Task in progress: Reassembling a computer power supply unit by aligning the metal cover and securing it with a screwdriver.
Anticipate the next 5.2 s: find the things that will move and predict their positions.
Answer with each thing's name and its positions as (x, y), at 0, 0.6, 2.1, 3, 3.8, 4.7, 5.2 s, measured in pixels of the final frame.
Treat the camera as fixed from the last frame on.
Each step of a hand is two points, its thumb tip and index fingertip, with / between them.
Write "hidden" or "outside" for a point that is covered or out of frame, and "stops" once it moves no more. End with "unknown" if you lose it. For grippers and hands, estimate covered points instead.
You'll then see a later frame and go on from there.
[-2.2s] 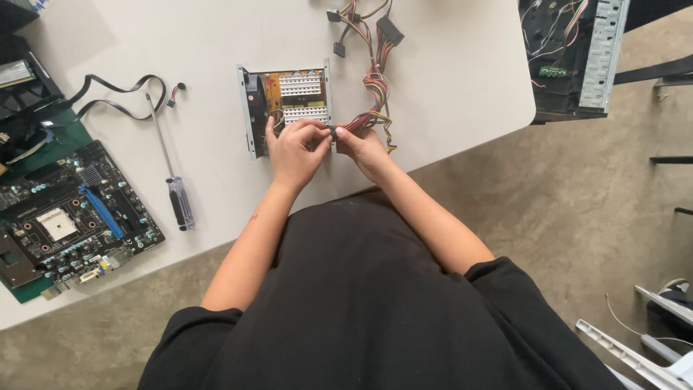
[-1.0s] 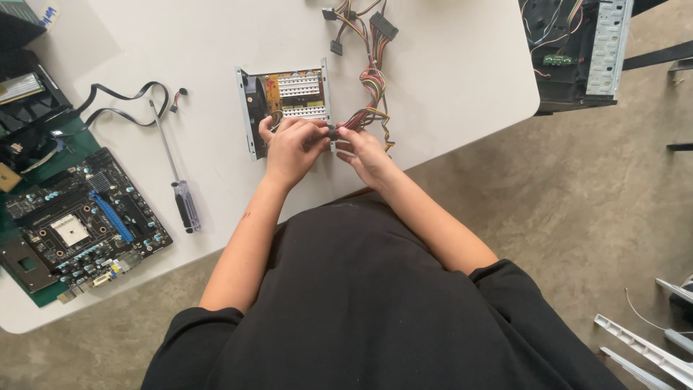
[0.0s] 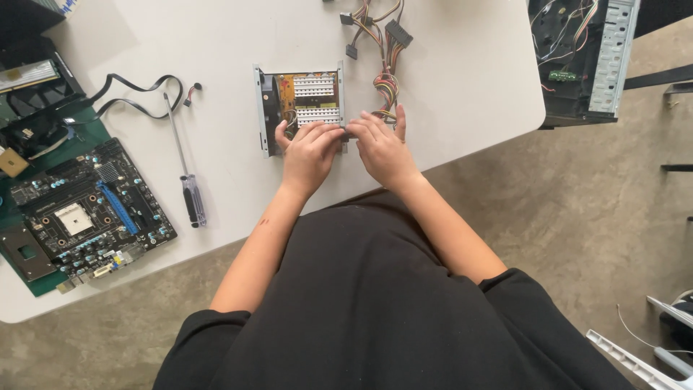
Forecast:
power supply unit with cable bundle: (301, 109) (301, 111) (295, 136) (299, 133) (281, 147) (297, 133) (288, 121)
grey metal power supply cover: hidden hidden outside outside outside (153, 89) (133, 90)
left hand: (338, 140)/(343, 132) (333, 143)/(337, 139) (269, 200)/(265, 164) (234, 167)/(238, 151) outside (120, 142)/(196, 106) (166, 146)/(214, 117)
right hand: (359, 140)/(349, 125) (368, 150)/(347, 137) (336, 106)/(321, 96) (325, 100)/(325, 89) (317, 131)/(306, 110) (320, 110)/(317, 88) (268, 174)/(288, 112)

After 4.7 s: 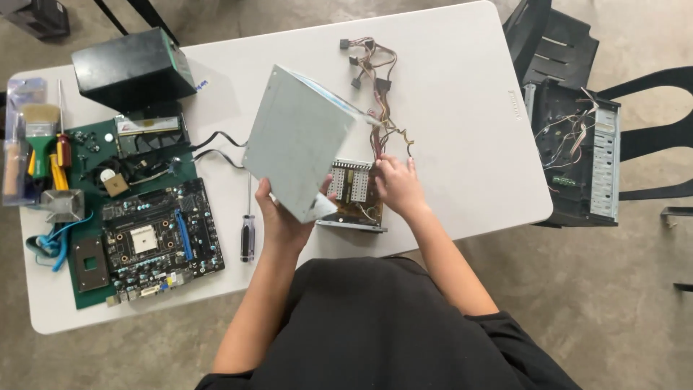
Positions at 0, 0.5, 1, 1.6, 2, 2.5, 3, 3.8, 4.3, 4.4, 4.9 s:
power supply unit with cable bundle: (353, 195) (360, 181) stops
grey metal power supply cover: (300, 141) (287, 140) (365, 162) (369, 222) (361, 192) (360, 186) (360, 181) (357, 186) (356, 183) stops
left hand: (259, 173)/(303, 159) (286, 181)/(313, 169) (343, 261)/(355, 248) (337, 215)/(325, 177) (334, 174)/(320, 167) (335, 170)/(323, 170) (332, 166)/(323, 166) (326, 173)/(318, 170) (333, 165)/(324, 168) stops
right hand: (376, 180)/(376, 163) (347, 213)/(360, 175) (415, 186)/(399, 159) (406, 221)/(407, 177) (390, 184)/(392, 174) (385, 179)/(385, 176) (386, 171)/(386, 171) (382, 175)/(387, 173) stops

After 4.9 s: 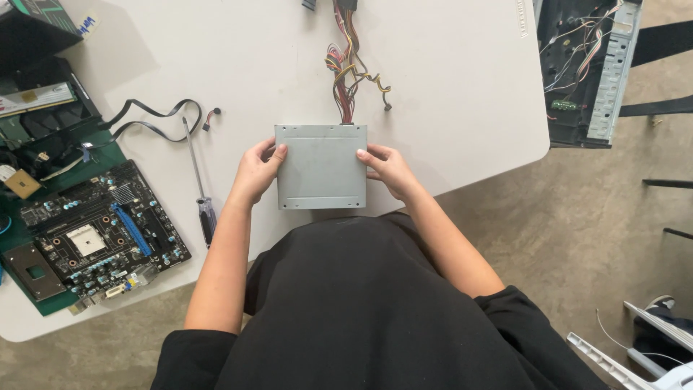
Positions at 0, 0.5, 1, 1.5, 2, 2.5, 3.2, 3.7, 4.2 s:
power supply unit with cable bundle: (322, 169) (322, 169) (321, 165) (322, 163) (321, 162) (322, 165) (317, 161) (329, 167) (337, 177)
grey metal power supply cover: (322, 166) (321, 165) (321, 161) (322, 160) (321, 158) (322, 163) (310, 157) (329, 165) (337, 176)
left hand: (288, 140)/(280, 137) (286, 141)/(276, 139) (284, 130)/(278, 105) (280, 117)/(290, 113) (280, 118)/(290, 114) (277, 148)/(277, 139) (258, 134)/(273, 135) (288, 148)/(285, 141) (290, 143)/(285, 119)
right hand: (350, 150)/(357, 145) (352, 148)/(355, 147) (350, 146)/(352, 143) (380, 133)/(397, 101) (353, 128)/(351, 158) (366, 183)/(359, 174) (366, 200)/(356, 175) (354, 183)/(369, 167) (371, 183)/(376, 164)

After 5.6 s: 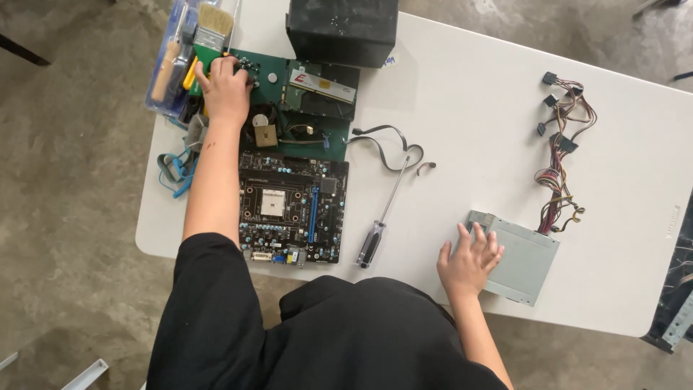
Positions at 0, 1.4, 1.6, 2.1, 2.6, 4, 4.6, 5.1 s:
left hand: (250, 85)/(247, 81) (245, 80)/(242, 76) (236, 83)/(241, 81) (186, 61)/(197, 52) (225, 55)/(226, 52) (232, 72)/(239, 67) (211, 73)/(216, 69) (204, 76)/(210, 78)

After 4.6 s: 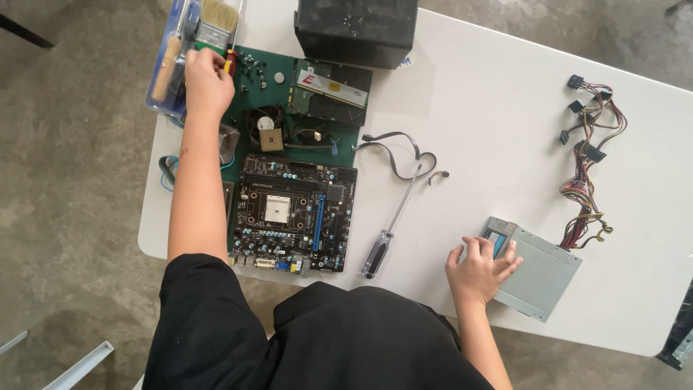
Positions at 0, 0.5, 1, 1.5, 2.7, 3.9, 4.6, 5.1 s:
left hand: (217, 70)/(223, 65) (210, 74)/(216, 76) (251, 109)/(253, 107) (238, 76)/(224, 75) (220, 61)/(227, 56) (249, 58)/(250, 62) (254, 78)/(250, 78) (253, 67)/(258, 59)

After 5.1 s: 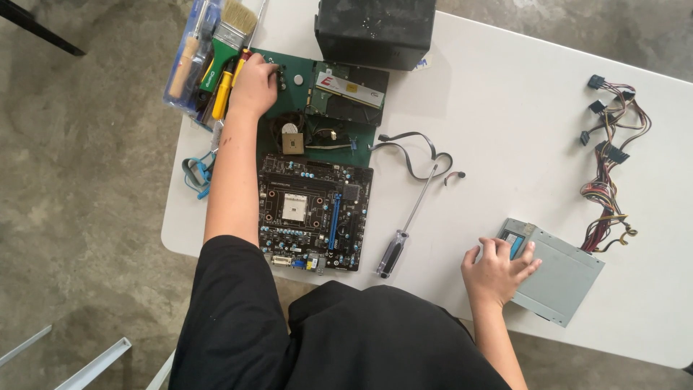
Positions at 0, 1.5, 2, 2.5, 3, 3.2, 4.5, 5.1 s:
left hand: (273, 73)/(278, 66) (252, 218)/(260, 210) (179, 105)/(196, 116) (198, 96)/(208, 97) (241, 101)/(247, 93) (241, 93)/(243, 77) (256, 92)/(255, 75) (268, 91)/(271, 79)
right hand: (481, 248)/(485, 241) (471, 254)/(477, 247) (407, 210)/(433, 198) (381, 163)/(416, 174) (370, 168)/(418, 186) (369, 166)/(418, 184) (347, 160)/(411, 170) (345, 160)/(410, 170)

